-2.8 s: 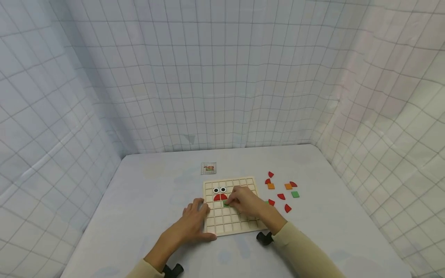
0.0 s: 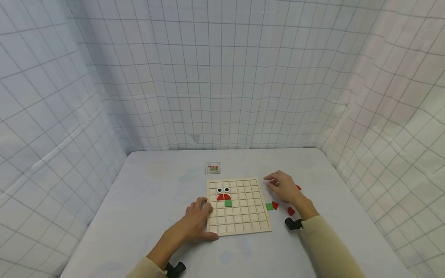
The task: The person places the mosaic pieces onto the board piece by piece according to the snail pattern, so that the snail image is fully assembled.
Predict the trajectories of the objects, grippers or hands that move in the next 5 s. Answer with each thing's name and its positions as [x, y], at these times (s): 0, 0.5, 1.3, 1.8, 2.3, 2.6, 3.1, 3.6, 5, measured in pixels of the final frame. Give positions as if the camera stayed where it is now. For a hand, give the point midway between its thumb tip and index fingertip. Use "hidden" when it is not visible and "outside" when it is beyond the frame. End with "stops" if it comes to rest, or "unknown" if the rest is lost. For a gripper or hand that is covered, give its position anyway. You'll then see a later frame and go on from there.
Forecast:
red quarter-circle tile: [272, 183] [272, 183] [271, 184] [271, 184] [270, 185] [269, 184] [264, 185] [259, 192] [232, 212]
right hand: [259, 182] [262, 181] [264, 185] [263, 185] [263, 186] [263, 185] [258, 187] [253, 194] [225, 215]

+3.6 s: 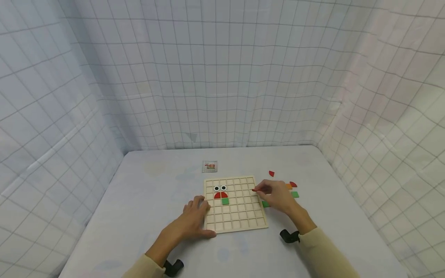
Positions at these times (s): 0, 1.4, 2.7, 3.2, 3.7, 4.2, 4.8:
red quarter-circle tile: [255, 190] [229, 210] stops
right hand: [249, 192] [222, 213] [219, 210] [220, 210] [240, 200] [258, 204] [259, 202]

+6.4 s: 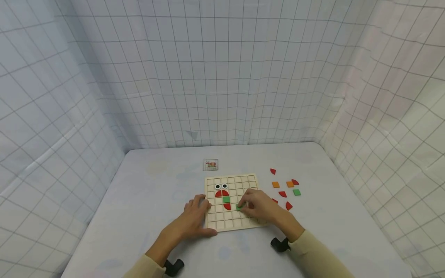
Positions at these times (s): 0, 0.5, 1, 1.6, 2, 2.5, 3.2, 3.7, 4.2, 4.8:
green square tile: [297, 192] [297, 192] [297, 192] [297, 192] [297, 192] [297, 192] [296, 193] [297, 193] [295, 194] [282, 195]
right hand: [232, 209] [230, 209] [229, 208] [228, 209] [241, 201] [275, 194] [288, 194] [290, 194] [288, 196] [275, 197]

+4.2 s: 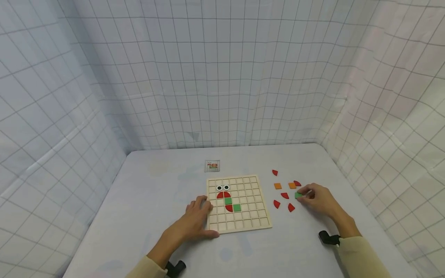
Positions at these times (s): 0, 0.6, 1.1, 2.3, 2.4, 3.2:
green square tile: [298, 195] [285, 196] [265, 200] [244, 208] stops
right hand: [291, 197] [278, 199] [257, 202] [237, 209] [238, 209] [245, 202]

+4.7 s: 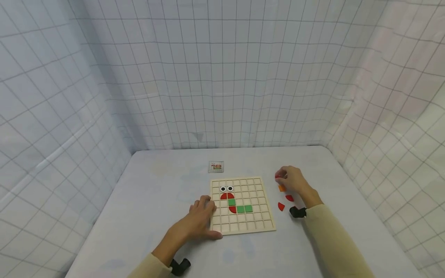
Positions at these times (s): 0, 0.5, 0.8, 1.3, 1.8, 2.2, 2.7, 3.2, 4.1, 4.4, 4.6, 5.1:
red quarter-circle tile: [278, 175] [277, 175] [278, 174] [276, 177] [271, 181] [267, 186] [261, 198] [256, 204] [255, 208] stops
right hand: [269, 179] [268, 178] [270, 176] [269, 175] [264, 178] [260, 184] [254, 196] [248, 203] [248, 207] [249, 209] [249, 209] [255, 205]

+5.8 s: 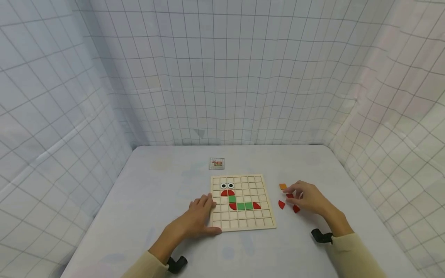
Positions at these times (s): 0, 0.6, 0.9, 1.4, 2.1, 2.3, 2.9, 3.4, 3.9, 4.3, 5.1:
red quarter-circle tile: [282, 205] [281, 205] [281, 205] [275, 201] [261, 194] [258, 191] [246, 191] [239, 192] stops
right hand: [278, 198] [272, 206] [272, 206] [267, 202] [255, 193] [250, 191] [237, 189] [232, 189] stops

